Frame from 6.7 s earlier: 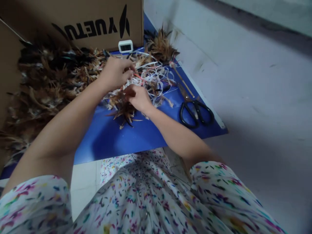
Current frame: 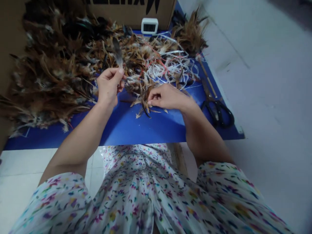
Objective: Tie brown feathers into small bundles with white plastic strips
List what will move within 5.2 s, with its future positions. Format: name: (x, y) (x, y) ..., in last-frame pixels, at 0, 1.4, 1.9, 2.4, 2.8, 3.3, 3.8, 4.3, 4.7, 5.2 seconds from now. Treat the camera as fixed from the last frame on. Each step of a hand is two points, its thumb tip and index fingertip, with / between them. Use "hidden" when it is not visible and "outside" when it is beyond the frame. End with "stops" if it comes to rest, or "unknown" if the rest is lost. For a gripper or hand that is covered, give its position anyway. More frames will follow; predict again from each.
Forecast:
small bunch of brown and grey feathers: (117, 53) (148, 70) (148, 73) (144, 71) (146, 72) (146, 75) (148, 74) (144, 75) (138, 68) (149, 74)
left hand: (125, 67)/(122, 74) (147, 82)/(141, 88) (150, 86)/(144, 90) (145, 84)/(141, 89) (148, 86)/(144, 90) (149, 87)/(145, 91) (151, 88)/(146, 93) (147, 84)/(143, 90) (144, 82)/(139, 87) (152, 89)/(144, 95)
right hand: (150, 102)/(150, 103) (149, 75)/(156, 81) (149, 73)/(157, 81) (143, 84)/(150, 85) (141, 82)/(149, 87) (142, 81)/(146, 83) (144, 83)/(145, 83) (140, 95)/(145, 88) (149, 82)/(153, 77) (148, 81)/(153, 75)

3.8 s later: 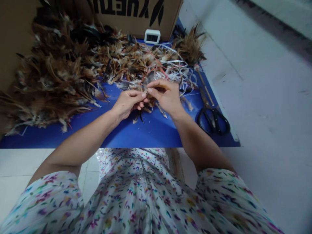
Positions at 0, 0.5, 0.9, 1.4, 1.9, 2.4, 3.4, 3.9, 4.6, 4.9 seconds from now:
small bunch of brown and grey feathers: (150, 80) (146, 80) (141, 74) (151, 80) (151, 81) (151, 81) (121, 57) (128, 63) (145, 77) (146, 79)
left hand: (152, 93)/(147, 97) (149, 90)/(144, 95) (146, 87)/(141, 91) (154, 94)/(145, 99) (155, 94)/(146, 101) (153, 94)/(146, 100) (125, 72)/(125, 77) (133, 74)/(130, 83) (143, 89)/(139, 93) (144, 90)/(141, 94)
right hand: (146, 88)/(147, 88) (142, 99)/(146, 93) (150, 87)/(155, 83) (149, 86)/(155, 81) (147, 87)/(153, 82) (149, 84)/(155, 82) (135, 120)/(136, 121) (141, 91)/(146, 95) (146, 88)/(149, 89) (149, 90)/(149, 89)

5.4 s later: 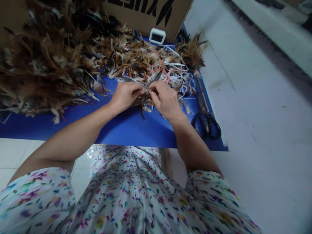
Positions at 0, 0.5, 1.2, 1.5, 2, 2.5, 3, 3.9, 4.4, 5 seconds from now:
small bunch of brown and grey feathers: (153, 79) (153, 80) (138, 60) (138, 61) (148, 69) (154, 80) (153, 79) (155, 84) (156, 83) (156, 78)
left hand: (142, 91)/(141, 95) (142, 93)/(142, 96) (137, 74)/(135, 80) (138, 74)/(135, 80) (148, 83)/(144, 89) (152, 93)/(146, 95) (150, 90)/(145, 92) (151, 95)/(147, 97) (152, 96)/(147, 99) (152, 93)/(147, 95)
right hand: (152, 92)/(147, 91) (150, 92)/(144, 92) (141, 112)/(145, 113) (145, 111)/(145, 113) (157, 89)/(162, 94) (170, 77)/(168, 86) (170, 74)/(166, 82) (157, 82)/(157, 83) (153, 80)/(157, 85) (151, 85)/(154, 86)

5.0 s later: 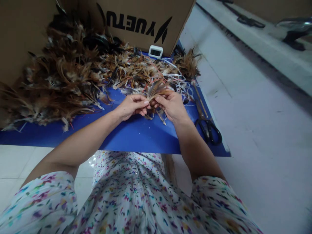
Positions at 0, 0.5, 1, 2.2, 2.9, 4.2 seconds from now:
small bunch of brown and grey feathers: (156, 90) (157, 87) (157, 89) (118, 59) (125, 66) (143, 80)
left hand: (153, 103)/(148, 104) (156, 102)/(150, 106) (157, 103)/(150, 106) (123, 68)/(122, 76) (133, 77)/(130, 83) (148, 91)/(144, 96)
right hand: (152, 96)/(154, 96) (148, 97)/(153, 104) (150, 98)/(153, 104) (142, 108)/(142, 106) (149, 96)/(151, 98) (144, 104)/(147, 104)

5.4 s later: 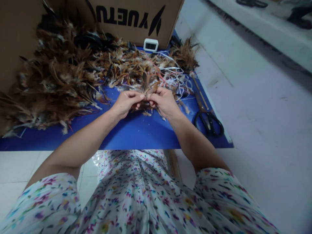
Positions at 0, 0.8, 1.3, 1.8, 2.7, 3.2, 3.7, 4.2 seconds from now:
small bunch of brown and grey feathers: (147, 83) (141, 78) (145, 81) (146, 81) (137, 75) (137, 77) (145, 84) (148, 91)
left hand: (149, 96)/(145, 99) (143, 91)/(141, 95) (148, 93)/(144, 97) (150, 94)/(144, 100) (141, 88)/(138, 94) (144, 88)/(139, 95) (148, 94)/(141, 101) (147, 101)/(142, 106)
right hand: (147, 97)/(149, 96) (143, 98)/(146, 97) (144, 93)/(146, 94) (145, 90)/(147, 92) (153, 108)/(148, 109) (152, 102)/(151, 103) (153, 91)/(151, 92) (154, 92)/(148, 95)

